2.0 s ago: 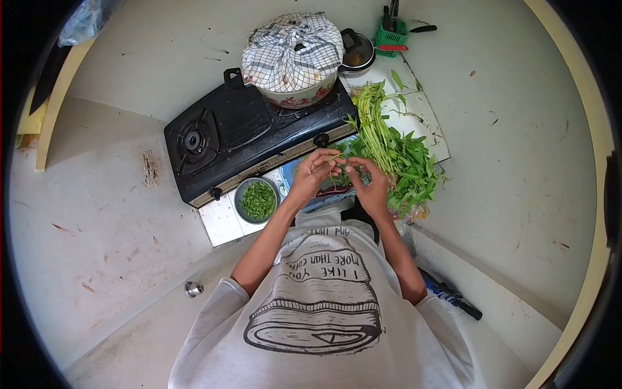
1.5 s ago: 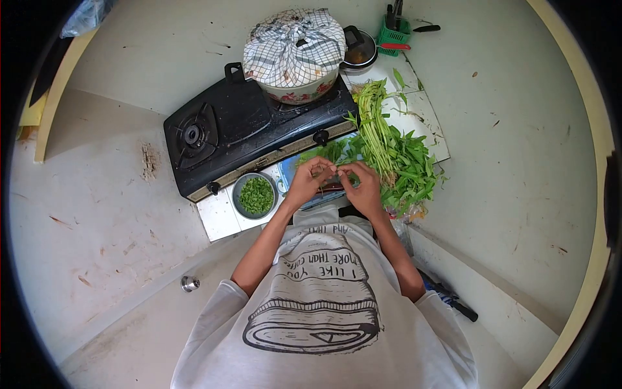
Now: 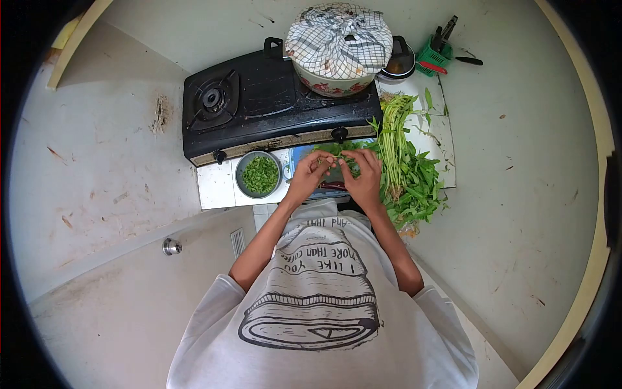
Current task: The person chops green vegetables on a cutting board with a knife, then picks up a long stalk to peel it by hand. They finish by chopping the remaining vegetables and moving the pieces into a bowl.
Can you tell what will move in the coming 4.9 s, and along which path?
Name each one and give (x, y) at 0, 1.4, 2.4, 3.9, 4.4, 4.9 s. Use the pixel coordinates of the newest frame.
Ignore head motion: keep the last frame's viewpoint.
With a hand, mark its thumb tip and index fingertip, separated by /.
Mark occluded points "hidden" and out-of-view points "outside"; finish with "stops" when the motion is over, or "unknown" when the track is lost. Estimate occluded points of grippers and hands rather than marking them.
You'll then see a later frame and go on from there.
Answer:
thin green vegetable stems: (336, 160) (352, 160) (338, 171) (322, 180) (326, 180) (328, 169)
left hand: (331, 160)/(334, 160) (344, 161)/(346, 160) (336, 179)/(337, 172) (308, 155)/(326, 155) (316, 163)/(328, 153) (332, 175)/(329, 168)
right hand: (344, 162)/(345, 156) (364, 162)/(368, 151) (349, 166)/(349, 161) (336, 167)/(333, 154) (334, 173)/(328, 164) (345, 171)/(341, 166)

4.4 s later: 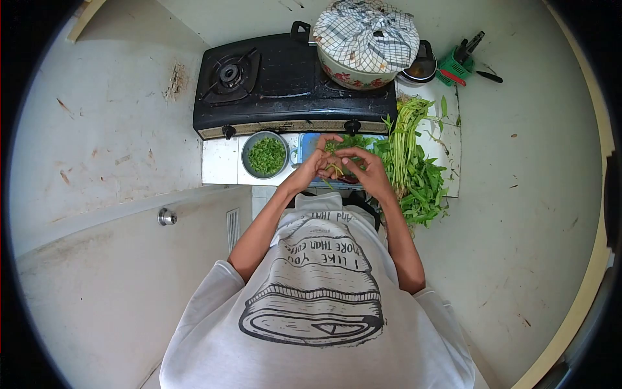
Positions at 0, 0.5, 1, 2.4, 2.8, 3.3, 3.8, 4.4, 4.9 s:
thin green vegetable stems: (335, 168) (339, 158) (332, 162) (320, 154) (332, 153) (352, 157) (352, 155) (365, 173) hidden
left hand: (328, 149)/(341, 142) (341, 164)/(340, 157) (335, 152)/(337, 151) (313, 143)/(314, 141) (327, 148)/(329, 146) (349, 150)/(351, 149) (347, 150)/(348, 149) (361, 172)/(370, 170) (353, 170)/(355, 160)
right hand: (344, 162)/(339, 153) (355, 162)/(352, 156) (343, 166)/(342, 162) (346, 164)/(343, 155) (351, 172)/(354, 155) (382, 184)/(381, 175) (363, 187)/(364, 179) (366, 195)/(365, 189) (377, 200)/(376, 195)

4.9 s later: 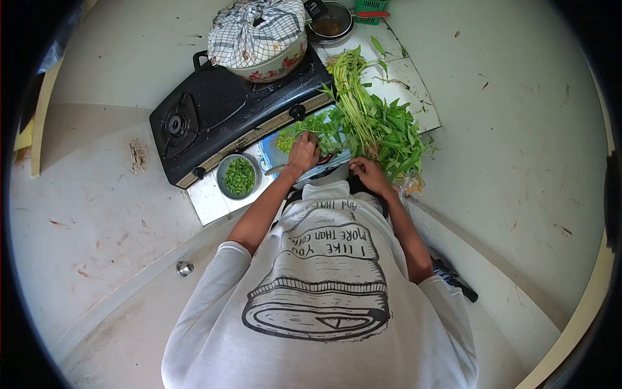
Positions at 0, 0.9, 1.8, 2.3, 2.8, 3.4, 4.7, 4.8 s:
thin green vegetable stems: hidden hidden (332, 139) (328, 140) (311, 150) (313, 153) (300, 150) (291, 154)
left hand: (317, 151)/(315, 141) (330, 147)/(333, 139) (328, 141)/(333, 131) (322, 145)/(325, 140) (309, 148)/(309, 144) (312, 151)/(314, 147) (297, 150)/(298, 145) (286, 153)/(288, 149)
right hand: (353, 168)/(351, 163) (359, 165)/(356, 162) (342, 132)/(339, 123) (339, 137)/(337, 134) (340, 145)/(337, 143) (366, 136)/(363, 134) (321, 155)/(320, 148) (315, 159)/(312, 151)

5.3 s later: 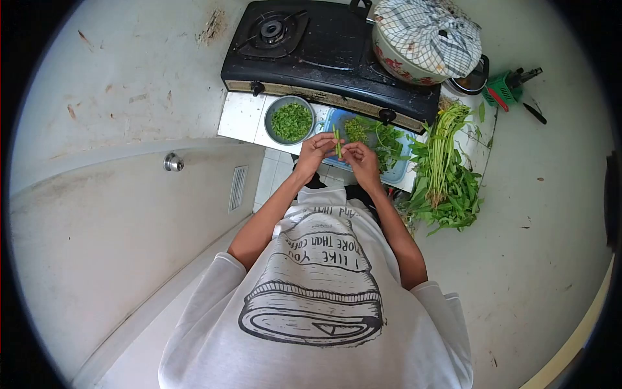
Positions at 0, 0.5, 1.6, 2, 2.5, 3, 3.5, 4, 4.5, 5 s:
kitchen knife with dark red handle: hidden hidden (341, 148) (343, 156) (342, 156) (338, 160) (340, 158) (341, 154) (342, 157) (343, 159)
left hand: (334, 141)/(336, 137) (327, 146)/(329, 141) (323, 149)/(328, 139) (328, 148)/(331, 139) stops
right hand: (342, 152)/(342, 149) (337, 148)/(338, 148) (354, 167)/(358, 160) (353, 172)/(357, 168) (350, 173)/(359, 172) (347, 174)/(356, 173) (348, 172)/(358, 172) (346, 163)/(355, 164) (346, 164)/(355, 166) (344, 165)/(352, 169)

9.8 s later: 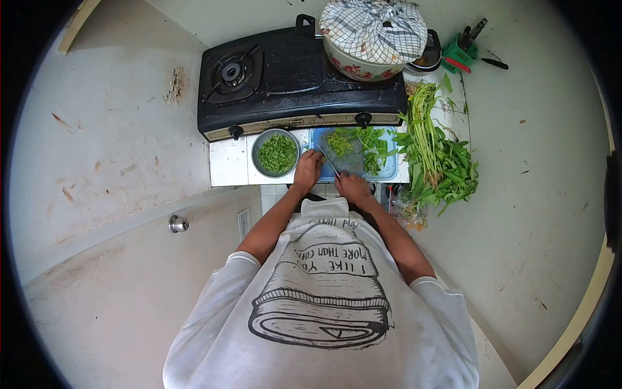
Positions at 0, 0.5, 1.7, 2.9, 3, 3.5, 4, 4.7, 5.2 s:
right hand: (336, 178)/(345, 179) (334, 176)/(343, 177) (335, 179)/(344, 180) (337, 180)/(345, 182) (339, 180)/(346, 182) (338, 180)/(346, 182) (345, 163)/(343, 175) (329, 169)/(338, 167) (332, 173)/(341, 173)

